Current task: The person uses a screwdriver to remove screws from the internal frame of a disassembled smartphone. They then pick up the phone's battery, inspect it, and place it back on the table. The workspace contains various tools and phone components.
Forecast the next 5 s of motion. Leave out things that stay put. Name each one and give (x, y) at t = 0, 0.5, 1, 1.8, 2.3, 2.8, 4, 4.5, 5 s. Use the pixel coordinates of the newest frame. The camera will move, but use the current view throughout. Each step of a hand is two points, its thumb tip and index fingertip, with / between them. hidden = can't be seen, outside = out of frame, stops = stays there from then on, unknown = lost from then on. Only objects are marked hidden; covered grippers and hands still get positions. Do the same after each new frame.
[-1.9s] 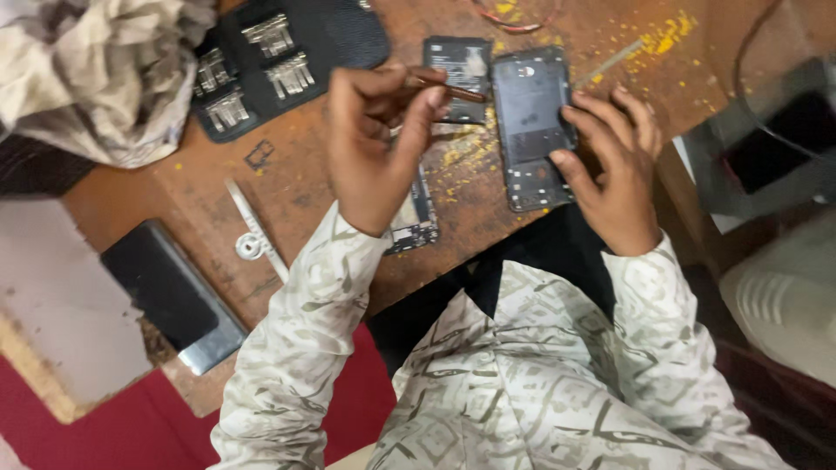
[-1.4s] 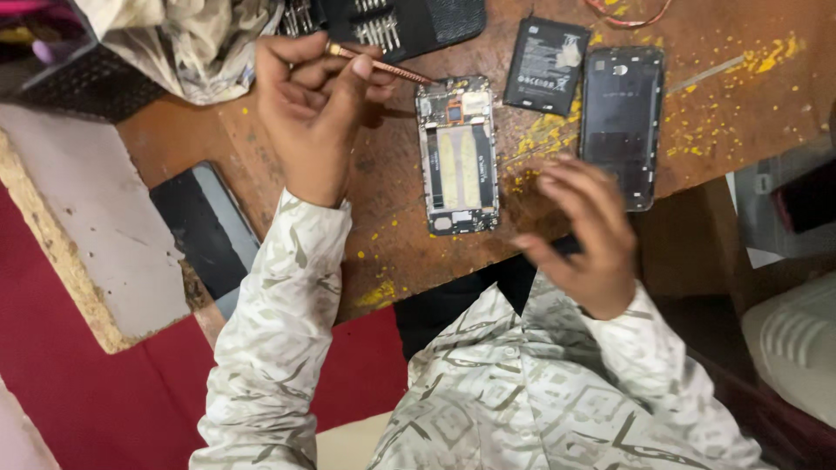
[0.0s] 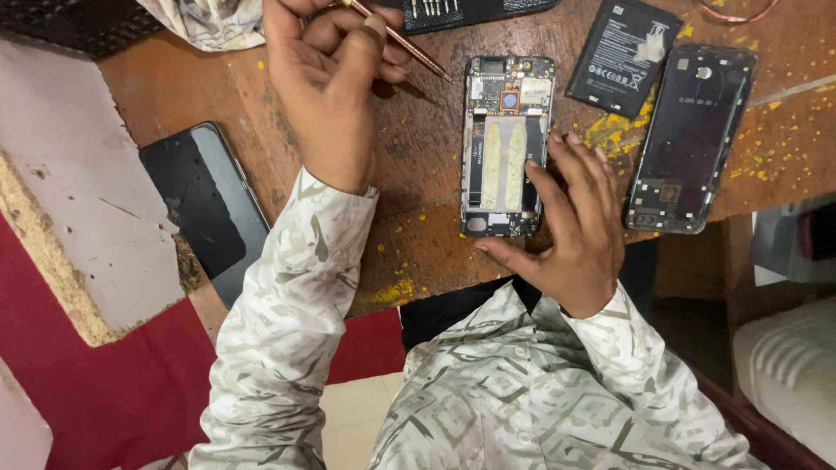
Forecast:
copper precision screwdriver: (400, 39) (405, 44) (407, 38) (450, 34) (455, 35) (457, 33) (456, 45) (465, 43) (483, 60)
opened smartphone with exposed circuit board: (507, 146) (504, 136) (505, 131) (503, 124) (505, 126) (507, 129) (509, 137) stops
left hand: (367, 19)/(339, 3) (377, 34)/outside (376, 27)/(345, 5) (434, 41)/(397, 16) (438, 42)/(402, 19) (440, 37)/(404, 17) (434, 40)/(407, 12) (442, 41)/(413, 5) (458, 55)/(422, 41)

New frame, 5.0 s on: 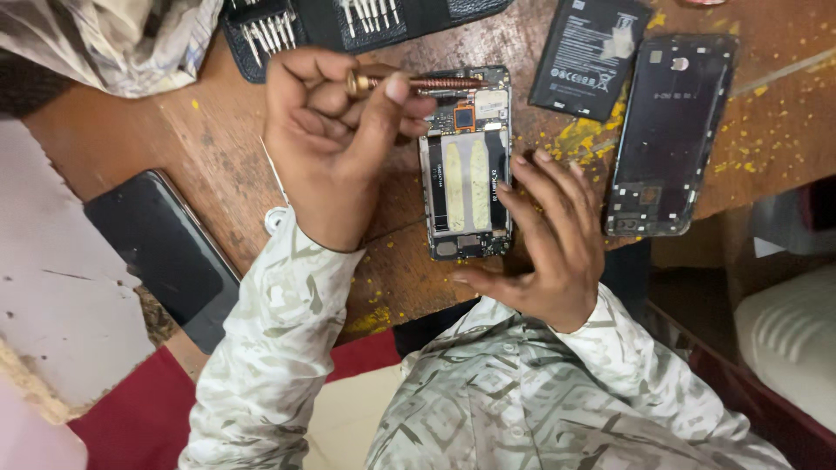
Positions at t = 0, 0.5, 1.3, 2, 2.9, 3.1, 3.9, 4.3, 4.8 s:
copper precision screwdriver: (421, 84) (417, 115) (385, 74) (404, 82) (414, 83) stops
left hand: (391, 81)/(347, 70) (378, 110)/(340, 95) (356, 80)/(306, 55) (386, 91)/(341, 76) (395, 95)/(352, 75) (393, 94)/(353, 80) (396, 90)/(357, 77) stops
right hand: (454, 269)/(508, 182) (523, 204)/(569, 166) (459, 240)/(503, 186) stops

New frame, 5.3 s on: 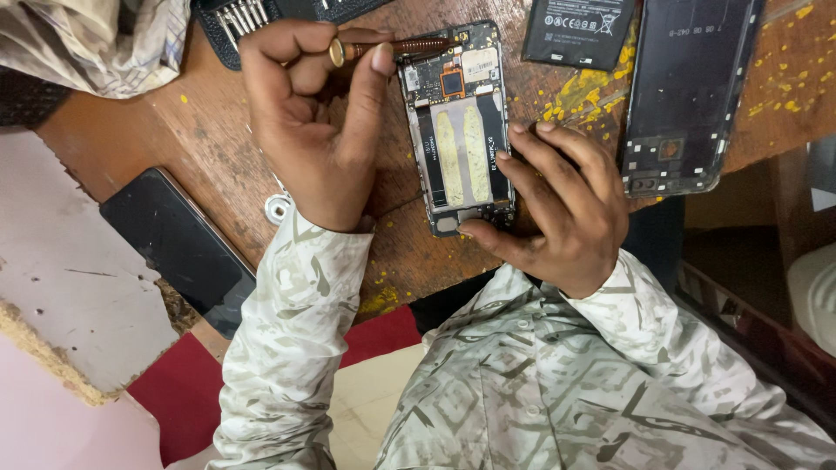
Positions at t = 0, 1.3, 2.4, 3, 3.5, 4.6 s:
left hand: (376, 58)/(328, 48) (366, 49)/(318, 39) (367, 51)/(313, 34) (381, 54)/(346, 47) (456, 17)/outside (483, 5)/outside

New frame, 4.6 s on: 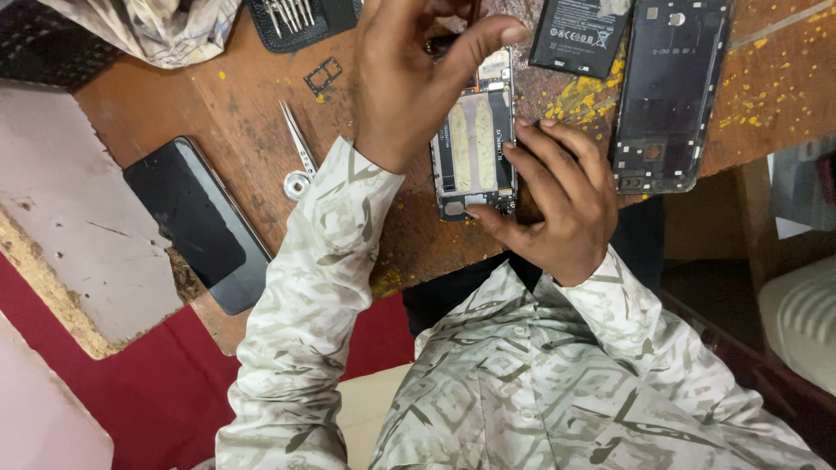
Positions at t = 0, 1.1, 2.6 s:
left hand: (490, 17)/outside outside outside

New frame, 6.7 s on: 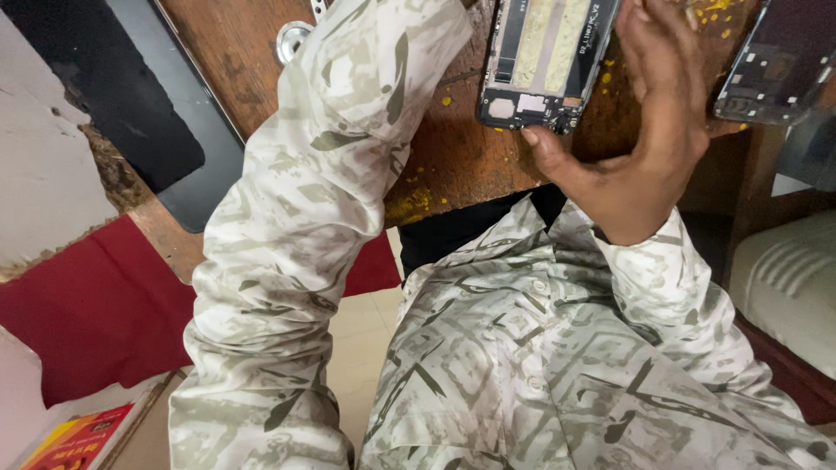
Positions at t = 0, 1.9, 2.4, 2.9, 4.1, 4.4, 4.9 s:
opened smartphone with exposed circuit board: (549, 39) (544, 7) (543, 2) (542, 9) outside outside outside
right hand: (533, 131)/(636, 24) (521, 146)/(612, 28) (521, 140)/(614, 18) (524, 147)/(610, 30) (499, 134)/(570, 21) (493, 136)/(564, 24) (491, 137)/(563, 24)

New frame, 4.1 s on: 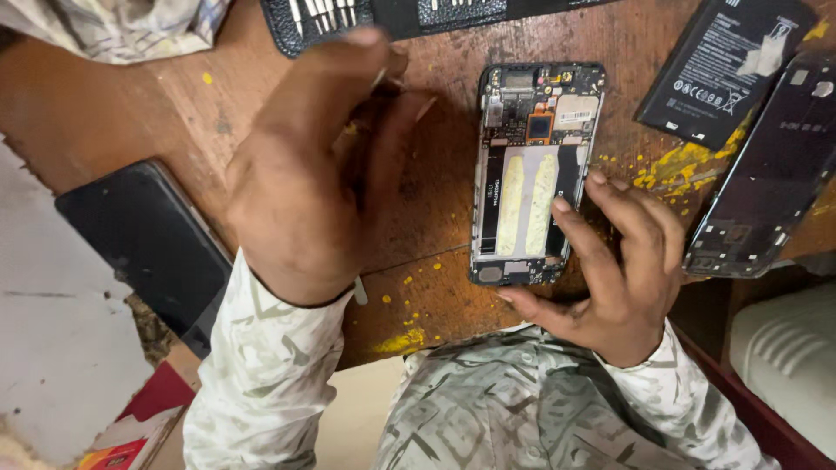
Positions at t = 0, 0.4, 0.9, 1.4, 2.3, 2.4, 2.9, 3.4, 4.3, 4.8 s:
copper precision screwdriver: (372, 102) (391, 102) (381, 96) (377, 100) (333, 116) (332, 118) (376, 100) hidden hidden hidden
opened smartphone with exposed circuit board: (537, 174) (530, 178) (528, 178) (534, 179) (537, 177) (535, 178) (539, 166) (541, 183) (557, 189) (559, 185)
left hand: (382, 107)/(339, 67) (401, 97)/(383, 111) (400, 89)/(380, 88) (394, 88)/(373, 93) (339, 90)/(298, 61) (324, 91)/(275, 57) (355, 119)/(340, 73) (300, 126)/(270, 92) (272, 139)/(205, 117) (268, 153)/(182, 124)
right hand: (504, 282)/(562, 204) (498, 285)/(557, 204) (497, 288)/(557, 204) (500, 282)/(561, 204) (502, 280)/(561, 203) (504, 279)/(558, 204) (488, 282)/(599, 185) (563, 269)/(638, 193) (529, 263)/(661, 190) (539, 247)/(657, 183)

